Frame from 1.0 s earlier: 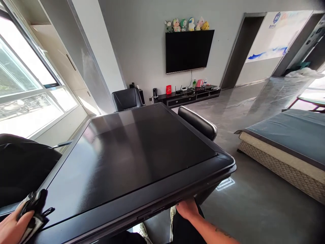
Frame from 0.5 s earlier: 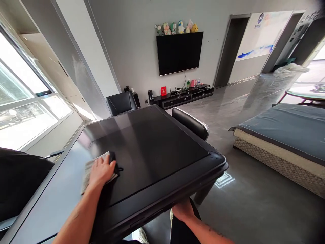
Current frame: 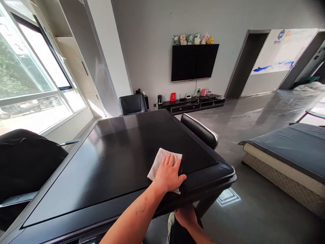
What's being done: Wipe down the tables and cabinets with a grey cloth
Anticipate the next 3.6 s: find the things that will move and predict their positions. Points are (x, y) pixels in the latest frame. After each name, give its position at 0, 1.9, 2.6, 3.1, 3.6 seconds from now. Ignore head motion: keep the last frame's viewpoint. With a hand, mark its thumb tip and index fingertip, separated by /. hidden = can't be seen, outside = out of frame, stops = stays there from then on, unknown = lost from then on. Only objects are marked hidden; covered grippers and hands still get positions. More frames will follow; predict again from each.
grey cloth: (166, 169) (135, 199) (59, 227) outside hidden
left hand: (187, 176)/(179, 159) (152, 205)/(150, 184) (70, 236)/(78, 212) (45, 239)/(50, 218) unknown

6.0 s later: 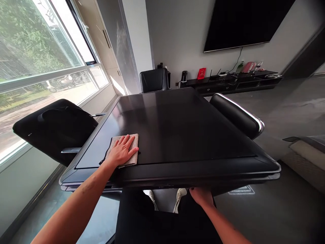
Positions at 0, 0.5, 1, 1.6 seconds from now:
grey cloth: (122, 150) (98, 160) (116, 156) (138, 152)
left hand: (138, 147)/(134, 137) (110, 154)/(108, 143) unknown
right hand: (193, 186)/(192, 188) (194, 186)/(194, 188) (190, 184)/(189, 178) (189, 183)/(187, 177)

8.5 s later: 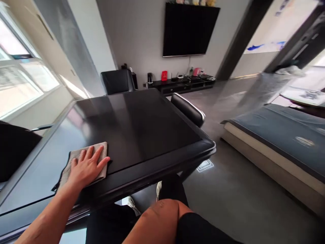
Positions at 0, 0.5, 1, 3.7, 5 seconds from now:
grey cloth: (84, 166) (101, 136) (106, 127) (123, 157) (133, 117)
left hand: (108, 157)/(103, 146) (118, 130)/(112, 126) (120, 122)/(115, 120) (138, 153)/(135, 142) (142, 112)/(137, 111)

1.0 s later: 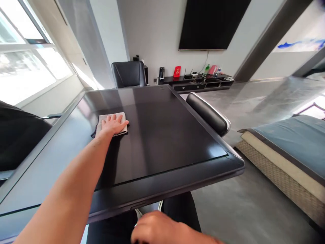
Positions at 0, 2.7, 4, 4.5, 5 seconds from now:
grey cloth: (112, 125) (130, 164) (142, 115) (147, 130) (153, 169)
left hand: (128, 121)/(122, 117) (148, 162)/(144, 148) (153, 111)/(147, 109) (161, 128)/(155, 121) (175, 169)/(167, 150)

